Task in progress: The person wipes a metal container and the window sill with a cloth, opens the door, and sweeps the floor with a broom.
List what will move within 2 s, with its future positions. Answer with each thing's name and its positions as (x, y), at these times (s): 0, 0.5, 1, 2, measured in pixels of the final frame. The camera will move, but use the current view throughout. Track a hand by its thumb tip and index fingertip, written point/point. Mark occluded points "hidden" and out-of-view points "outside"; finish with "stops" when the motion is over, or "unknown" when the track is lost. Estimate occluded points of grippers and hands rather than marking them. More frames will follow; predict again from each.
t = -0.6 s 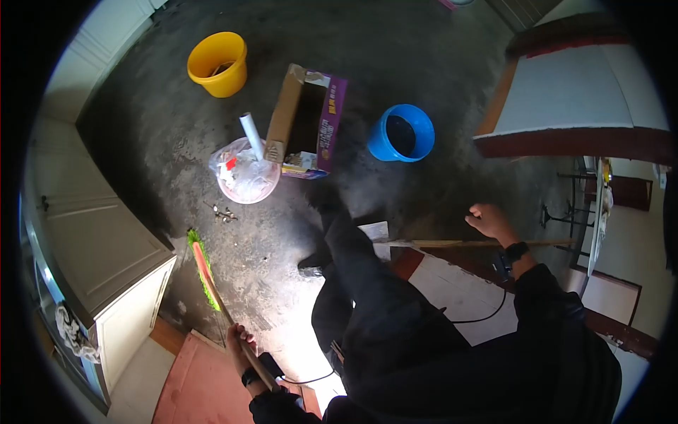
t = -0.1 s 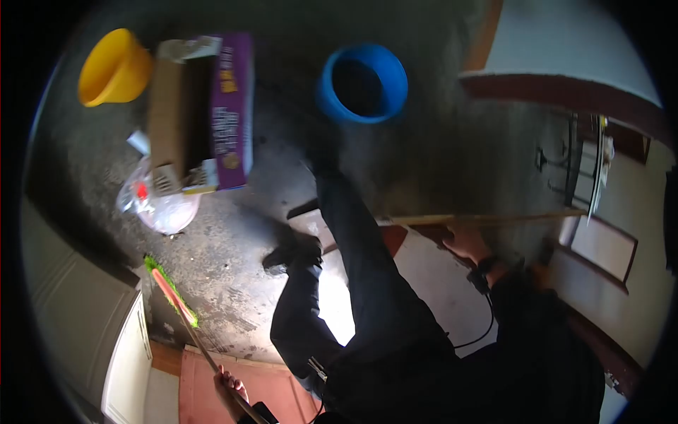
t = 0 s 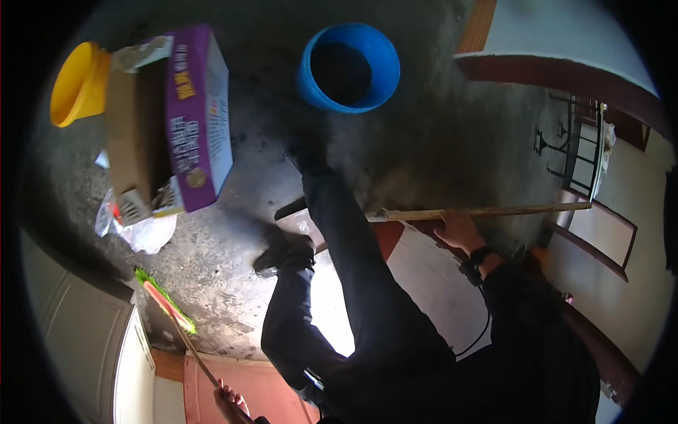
green broom with wooden handle: (182, 334) (192, 334) (170, 346) (174, 367)
dustpan with long wooden handle: (418, 215) (418, 215) (417, 238) (338, 271)
left hand: (216, 387)/(218, 380) (223, 381)/(226, 374) (213, 401)/(213, 396) (234, 418)/(220, 403)
right hand: (437, 230)/(442, 218) (442, 225)/(448, 223) (439, 244)/(445, 233) (416, 322)/(437, 312)

